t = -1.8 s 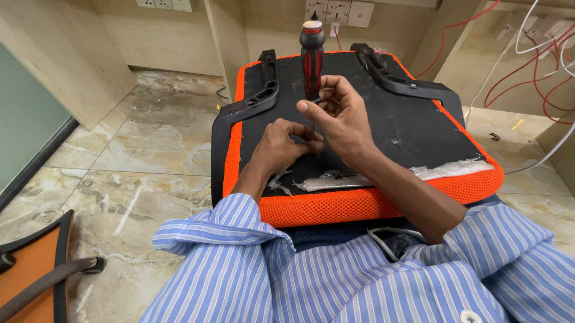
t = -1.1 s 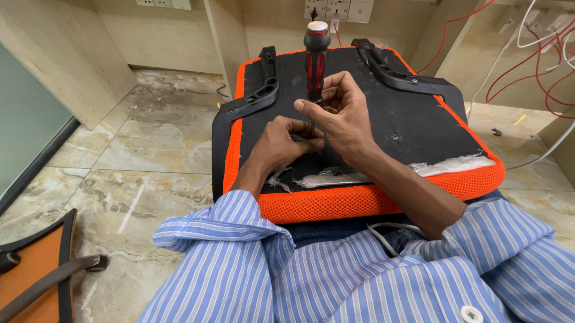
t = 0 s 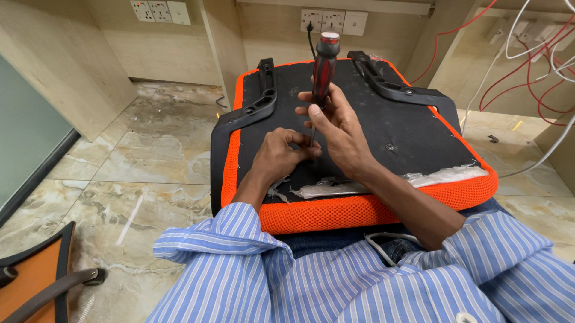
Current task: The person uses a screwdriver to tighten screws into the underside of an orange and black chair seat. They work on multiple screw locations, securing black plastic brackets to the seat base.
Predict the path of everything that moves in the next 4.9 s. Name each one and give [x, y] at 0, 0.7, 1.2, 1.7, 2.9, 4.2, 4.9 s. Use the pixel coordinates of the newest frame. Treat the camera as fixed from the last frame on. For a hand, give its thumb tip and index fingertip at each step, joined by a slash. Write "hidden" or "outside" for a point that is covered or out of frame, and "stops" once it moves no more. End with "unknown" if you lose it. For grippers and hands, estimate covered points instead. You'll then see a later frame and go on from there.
right hand: [314, 109]/[314, 82] [311, 107]/[309, 83] [302, 119]/[315, 90] [307, 109]/[317, 87] [310, 110]/[312, 83] [315, 103]/[318, 74] [312, 104]/[312, 82]

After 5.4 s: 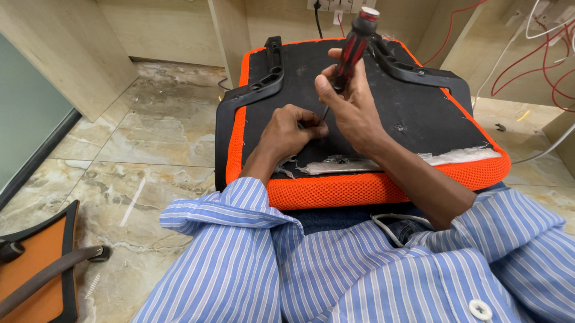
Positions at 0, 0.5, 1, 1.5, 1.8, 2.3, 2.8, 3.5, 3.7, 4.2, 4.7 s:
red and black screwdriver: [344, 73] [344, 74] [326, 67] [326, 61] [328, 68] [334, 65] [327, 63] [327, 66] [332, 69] [325, 69] [346, 76]
right hand: [318, 80]/[331, 51] [308, 90]/[334, 68] [313, 83]/[326, 58] [330, 69]/[326, 49] [307, 86]/[321, 63] [326, 74]/[323, 52] [328, 70]/[328, 49] [323, 73]/[327, 51] [312, 84]/[331, 63] [324, 79]/[321, 59] [322, 73]/[343, 50]

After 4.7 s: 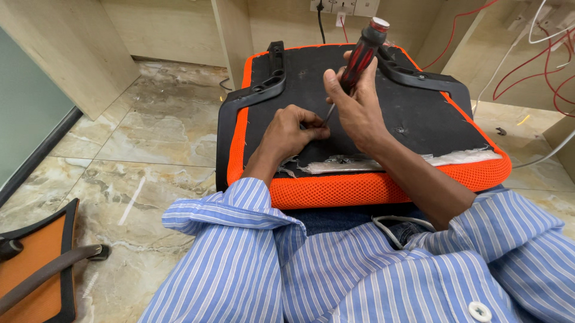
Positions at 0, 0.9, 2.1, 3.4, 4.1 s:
red and black screwdriver: [350, 77] [345, 76] [338, 69] [322, 74] [331, 69]
right hand: [326, 73]/[348, 51] [326, 77]/[335, 56] [335, 72]/[327, 57] [318, 88]/[309, 68] [324, 74]/[326, 27]

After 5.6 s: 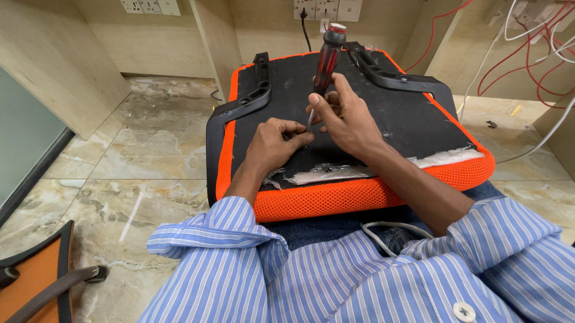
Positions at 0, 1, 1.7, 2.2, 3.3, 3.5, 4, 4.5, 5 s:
red and black screwdriver: [321, 83] [323, 86] [347, 117] [345, 126] [351, 130] [366, 97] [379, 73] [374, 77] [366, 78]
orange and black chair seat with armrests: [344, 130] [344, 130] [333, 123] [332, 127] [338, 132] [333, 140] [342, 136] stops
black screw with washer: hidden hidden hidden hidden hidden hidden hidden [315, 119] [291, 126]
black screw: hidden hidden hidden hidden hidden hidden [310, 128] [296, 113] [279, 113]
black screw: hidden hidden hidden hidden hidden hidden hidden [290, 110] [273, 107]
left hand: [312, 139]/[307, 133] [314, 139]/[303, 140] [342, 158]/[331, 155] [342, 159]/[326, 169] [351, 186]/[330, 195] [361, 204]/[338, 212] [309, 96]/[317, 108] [299, 99]/[300, 86] [268, 99]/[277, 82]
right hand: [312, 96]/[316, 86] [307, 107]/[321, 90] [341, 129]/[356, 121] [336, 137]/[351, 133] [342, 140]/[359, 131] [356, 104]/[365, 113] [373, 63]/[370, 79] [377, 65]/[365, 84] [360, 71]/[354, 87]

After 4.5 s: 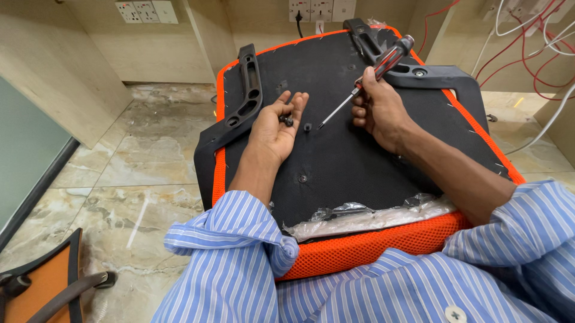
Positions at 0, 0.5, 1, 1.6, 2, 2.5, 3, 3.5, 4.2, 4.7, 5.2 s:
red and black screwdriver: [368, 81] [360, 82] [358, 84] [359, 85] [356, 86] [358, 88] [359, 87] [362, 85] [361, 69] [345, 51] [338, 37]
black screw with washer: [307, 127] [282, 136] [281, 140] [281, 140] [281, 140] [281, 140] [281, 140] hidden hidden hidden hidden
black screw: [288, 121] [270, 123] [272, 123] [268, 139] stops
black screw: [282, 118] [264, 116] [259, 109] [255, 110] hidden hidden hidden hidden [263, 78] [282, 72] [284, 70]
left hand: [290, 107]/[292, 92] [257, 109]/[266, 89] [270, 113]/[262, 93] [262, 114]/[259, 95] [259, 125]/[275, 120] [257, 132]/[256, 119] [272, 118]/[278, 120] [263, 104]/[275, 106] [267, 72]/[268, 74] [283, 75]/[280, 71] [284, 78]/[280, 73]
right hand: [371, 67]/[360, 88] [354, 75]/[348, 92] [352, 78]/[346, 96] [352, 79]/[347, 97] [351, 80]/[344, 99] [352, 82]/[346, 99] [353, 82]/[347, 100] [352, 82]/[352, 91] [354, 63]/[351, 76] [337, 50]/[339, 48] [327, 40]/[330, 37]

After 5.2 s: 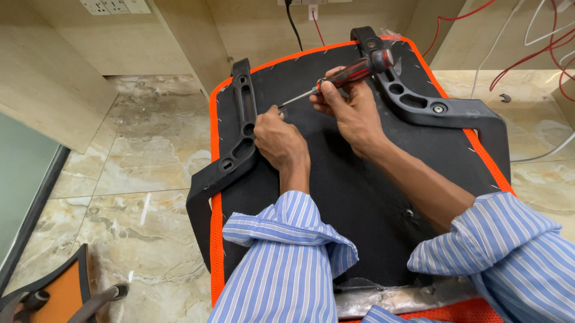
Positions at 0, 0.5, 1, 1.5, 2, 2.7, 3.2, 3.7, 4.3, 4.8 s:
red and black screwdriver: [337, 79] [333, 76] [324, 75] [314, 71] [311, 73] [304, 69] [298, 68] [294, 66] [302, 67] [298, 71]
black screw: [278, 109] [276, 112] [281, 113] [286, 114] [291, 115] [295, 113] [295, 116] [292, 118] [288, 121] [287, 122]
left hand: [278, 118]/[273, 110] [281, 118]/[273, 111] [280, 113]/[282, 116] [282, 112]/[280, 111] [298, 121]/[292, 112] [301, 116]/[291, 109] [299, 119]/[295, 116] [302, 123]/[290, 119] [295, 121]/[286, 117] [297, 121]/[288, 120]
right hand: [325, 84]/[327, 77] [322, 82]/[320, 75] [311, 86]/[314, 76] [305, 85]/[322, 50] [299, 86]/[320, 52] [289, 80]/[295, 54] [283, 82]/[299, 64] [285, 82]/[284, 59] [292, 73]/[298, 40] [276, 78]/[298, 43]

